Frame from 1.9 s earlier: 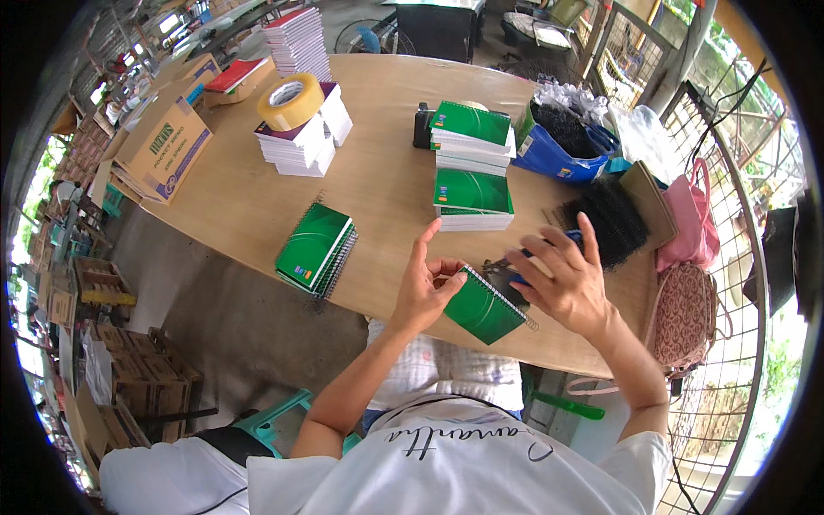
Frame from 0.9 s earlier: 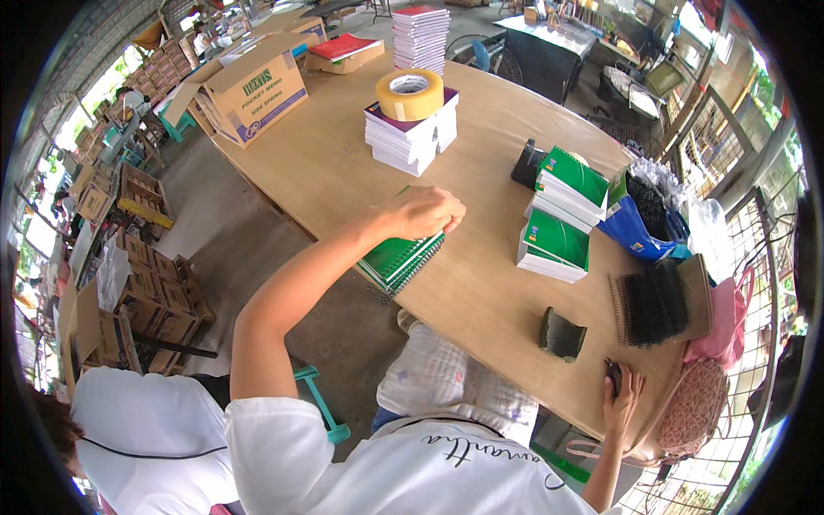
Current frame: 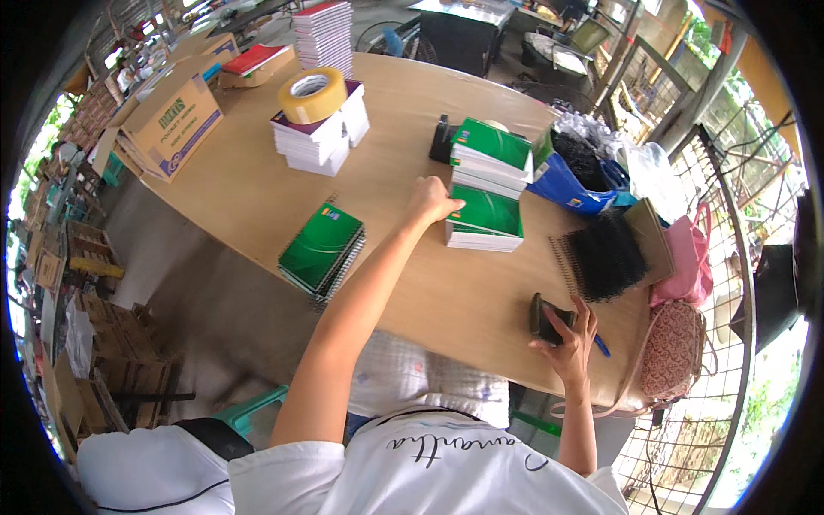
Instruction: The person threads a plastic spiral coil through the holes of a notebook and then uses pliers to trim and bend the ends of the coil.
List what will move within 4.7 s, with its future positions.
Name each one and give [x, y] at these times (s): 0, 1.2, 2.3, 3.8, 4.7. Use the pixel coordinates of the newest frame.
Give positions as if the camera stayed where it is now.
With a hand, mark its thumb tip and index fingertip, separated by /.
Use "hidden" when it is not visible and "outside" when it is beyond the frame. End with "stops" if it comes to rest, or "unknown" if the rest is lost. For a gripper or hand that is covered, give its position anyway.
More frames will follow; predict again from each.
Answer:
green notebook: [485, 211] [471, 301] [465, 313] [497, 317] [492, 325]
blue-handled pliers: [597, 340] [597, 340] [597, 340] [597, 340] [588, 325]
dark curved rubber pad: [551, 321] [538, 322] [539, 318] [521, 289] [504, 300]
black spiral coil: hidden [524, 310] [521, 341] [513, 319] [510, 318]
left hand: [460, 206]/[438, 200] [471, 298]/[456, 286] [474, 326]/[455, 303] [475, 298]/[471, 264] [478, 298]/[463, 250]
right hand: [539, 333]/[555, 305] [517, 313]/[513, 306] [534, 318]/[561, 301] [514, 293]/[510, 292] [579, 335]/[597, 316]

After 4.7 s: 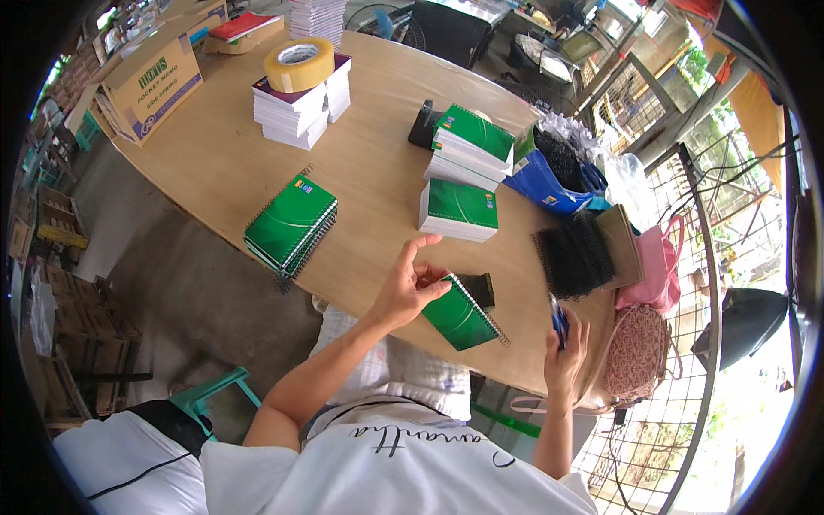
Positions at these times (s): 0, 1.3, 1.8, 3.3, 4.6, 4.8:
green notebook: [460, 314] [292, 219] stops
green notebook: [462, 203] [462, 203] [462, 203] [465, 225] [505, 216] [477, 235]
blue-handled pliers: [559, 321] [536, 321] [561, 340] stops
dark curved rubber pad: [476, 290] [476, 290] [476, 290] [507, 315] [553, 319] [553, 319]
black spiral coil: [479, 309] [276, 195] stops
stack of unbound green notebooks: [458, 221] [458, 221] [458, 220] [466, 251] stops
left hand: [450, 286]/[438, 236] [251, 232]/[244, 217] [415, 207]/[423, 188] [453, 253]/[477, 234] [481, 277]/[493, 231] [443, 268]/[453, 247]
right hand: [547, 331]/[566, 313] [534, 330]/[552, 312] [483, 209]/[480, 216] [487, 338]/[524, 291] [506, 244]/[509, 221] [490, 233]/[487, 217]

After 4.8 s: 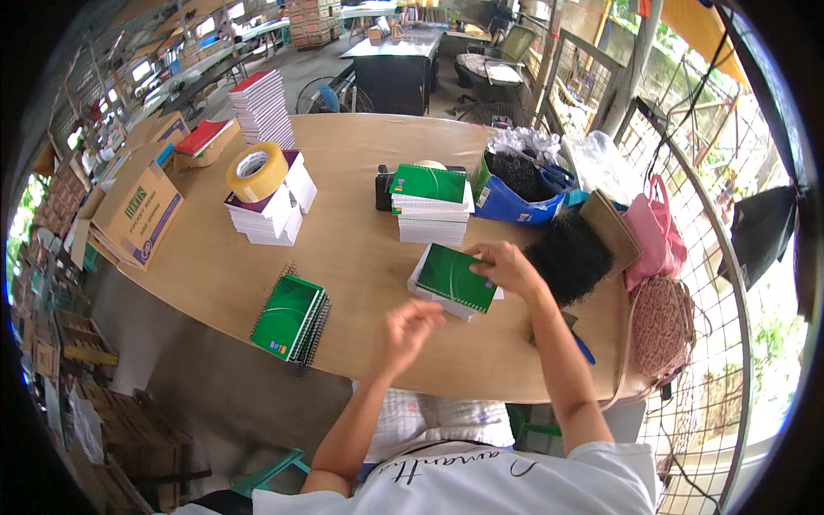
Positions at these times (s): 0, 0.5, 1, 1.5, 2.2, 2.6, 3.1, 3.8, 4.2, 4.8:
green notebook: [457, 277] [458, 286] [460, 284] [475, 289] [459, 276] [459, 274] [457, 273] [451, 278] stops
left hand: [432, 320]/[437, 297] [420, 282]/[419, 260] [427, 285]/[427, 263] [405, 275]/[401, 253] [464, 302]/[492, 276] [461, 301]/[506, 286] [452, 315]/[500, 281] [459, 307]/[486, 298] [464, 303]/[493, 291] [467, 291]/[493, 270]
right hand: [468, 271]/[462, 256] [488, 293]/[505, 288] [500, 290]/[505, 291] [466, 251]/[457, 242] [532, 334]/[537, 316] [514, 341]/[519, 330] [505, 349]/[509, 339] [509, 345]/[512, 338] [515, 340]/[519, 332] [520, 287]/[521, 281]

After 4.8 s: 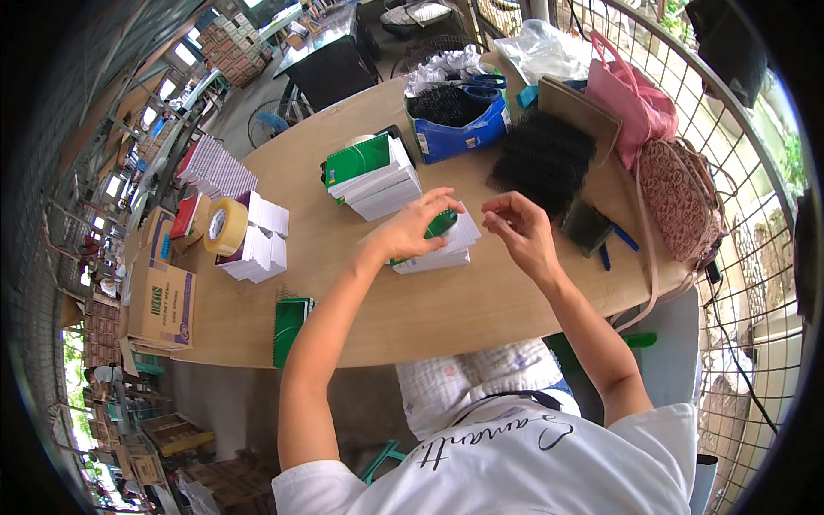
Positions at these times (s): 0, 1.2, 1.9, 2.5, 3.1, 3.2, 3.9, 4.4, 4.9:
green notebook: [422, 236] [448, 292] [446, 301] [449, 302] [445, 303] [444, 303] [451, 303] [445, 314] [463, 316]
dark curved rubber pad: [586, 227] [586, 227] [586, 227] [586, 227] [586, 227] [586, 227] [586, 227] [585, 223] [509, 272]
black spiral coil: hidden hidden hidden [493, 272] [499, 283] [497, 282] [491, 289] [508, 299] [526, 315]
left hand: [443, 243]/[460, 211] [435, 294]/[420, 277] [442, 299]/[430, 296] [450, 302]/[431, 299] [445, 301]/[426, 299] [445, 301]/[426, 299] [451, 305]/[432, 305] [455, 317]/[430, 311] [478, 320]/[446, 305]
right hand: [488, 219]/[488, 212] [467, 283]/[472, 261] [511, 181]/[510, 175] [501, 275]/[489, 267] [495, 291]/[487, 285] [494, 290]/[486, 284] [481, 300]/[472, 287] [570, 221]/[602, 205] [530, 281]/[510, 260]

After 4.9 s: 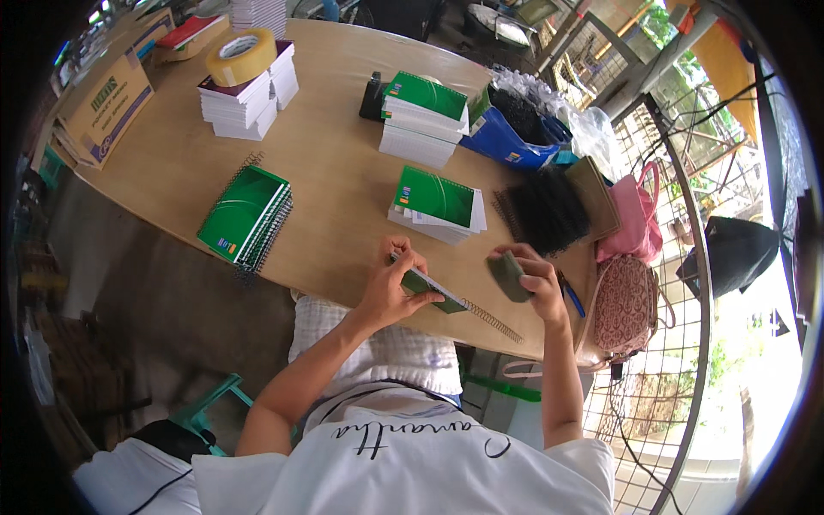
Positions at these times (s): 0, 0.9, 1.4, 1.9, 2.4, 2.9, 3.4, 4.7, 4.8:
green notebook: [430, 290] [444, 297] [445, 296] [449, 300] [432, 298] [416, 303] [222, 227] [239, 205] [239, 205]
blue-handled pliers: [570, 294] [570, 294] [570, 294] [570, 294] [533, 276] [437, 266] [542, 294] [554, 296] [554, 296]
dark curved rubber pad: [510, 276] [477, 281] [458, 280] [465, 272] [455, 282] [455, 282] [455, 282] [511, 284] [514, 283]
black spiral coil: [489, 319] [466, 306] [456, 301] [466, 294] [451, 288] [436, 291] [245, 211] [228, 189] [228, 189]
left hand: [441, 301]/[421, 271] [455, 307]/[434, 274] [419, 278]/[417, 261] [425, 279]/[420, 242] [416, 273]/[399, 218] [404, 267]/[386, 214] [250, 145]/[257, 155] [422, 219]/[435, 211] [415, 218]/[433, 210]
right hand: [513, 292]/[498, 266] [488, 279]/[463, 282] [477, 270]/[457, 273] [489, 279]/[490, 262] [527, 286]/[535, 257] [459, 276]/[443, 254] [538, 305]/[545, 279] [489, 298]/[508, 262] [489, 298]/[506, 261]

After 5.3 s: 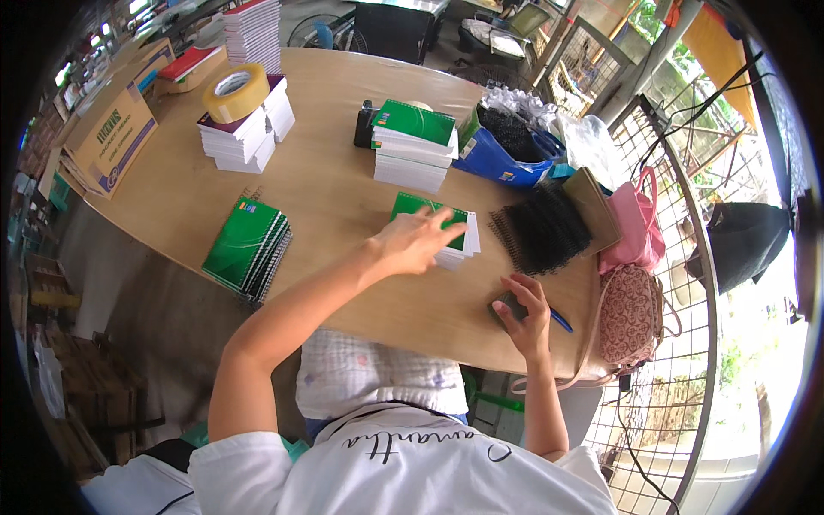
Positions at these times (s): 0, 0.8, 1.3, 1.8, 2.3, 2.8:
green notebook: [431, 221] [426, 220] [427, 221] [427, 225] [430, 216] [423, 236]
left hand: [424, 256]/[461, 233] [439, 257]/[461, 244] [441, 257]/[464, 240] [440, 254]/[464, 239] [451, 228]/[476, 207] [421, 236]/[386, 179]
right hand: [491, 311]/[504, 282] [481, 301]/[490, 277] [452, 255]/[466, 246] [450, 254]/[463, 242] [457, 251]/[472, 241] [464, 260]/[483, 234]

